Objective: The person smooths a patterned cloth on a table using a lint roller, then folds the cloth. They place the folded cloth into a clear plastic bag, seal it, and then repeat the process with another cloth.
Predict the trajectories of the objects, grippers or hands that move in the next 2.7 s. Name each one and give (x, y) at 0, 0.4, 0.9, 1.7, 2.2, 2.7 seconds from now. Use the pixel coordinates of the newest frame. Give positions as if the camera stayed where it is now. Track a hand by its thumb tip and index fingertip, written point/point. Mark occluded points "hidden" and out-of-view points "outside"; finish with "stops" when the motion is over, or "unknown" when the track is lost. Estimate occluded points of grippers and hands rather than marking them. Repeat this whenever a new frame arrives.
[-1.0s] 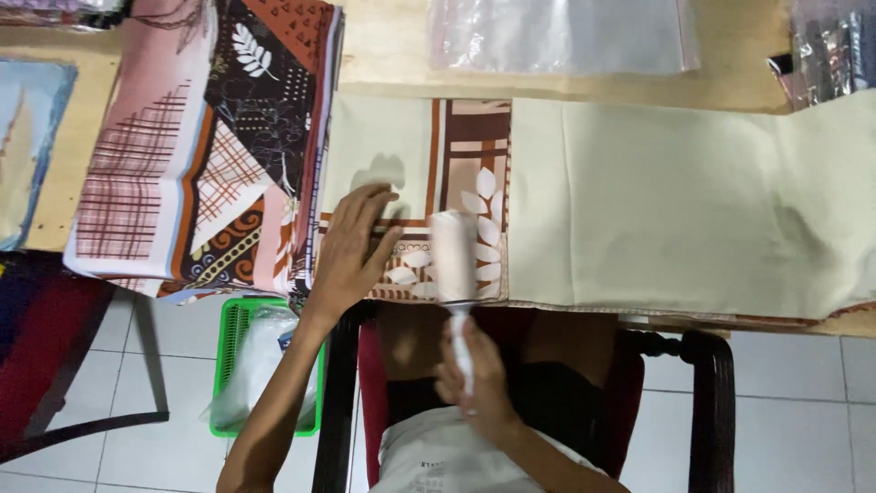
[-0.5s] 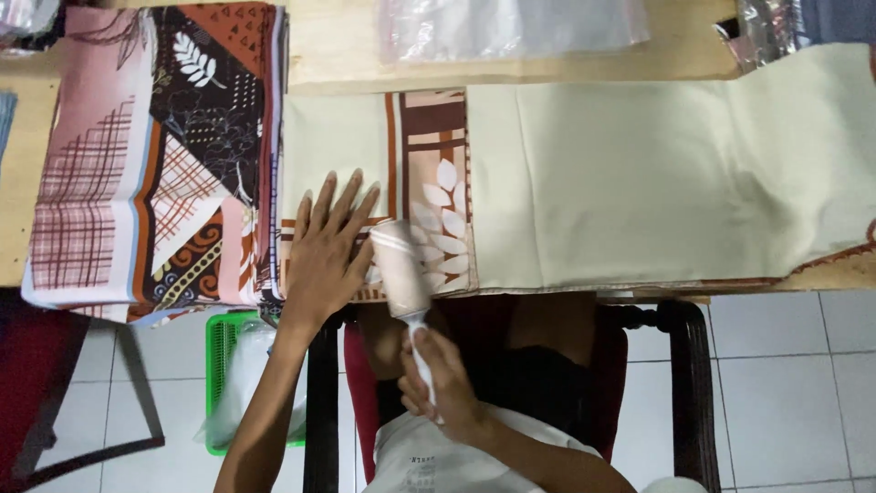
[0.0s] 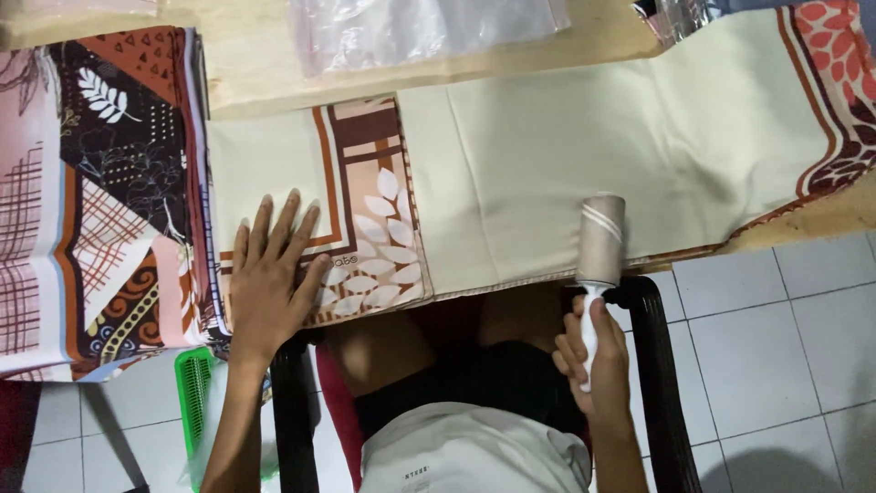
white lint roller: (600, 256) (498, 274) (483, 266) (526, 246) (594, 234) (516, 258)
left hand: (325, 257)/(316, 204) (334, 259)/(321, 203) (338, 257)/(322, 201) (390, 175)/(378, 151) (403, 144)/(382, 134) (401, 143)/(384, 130)
right hand: (592, 302)/(571, 316) (512, 326)/(502, 341) (501, 322)/(492, 335) (539, 314)/(547, 300) (586, 291)/(572, 295) (530, 327)/(516, 332)

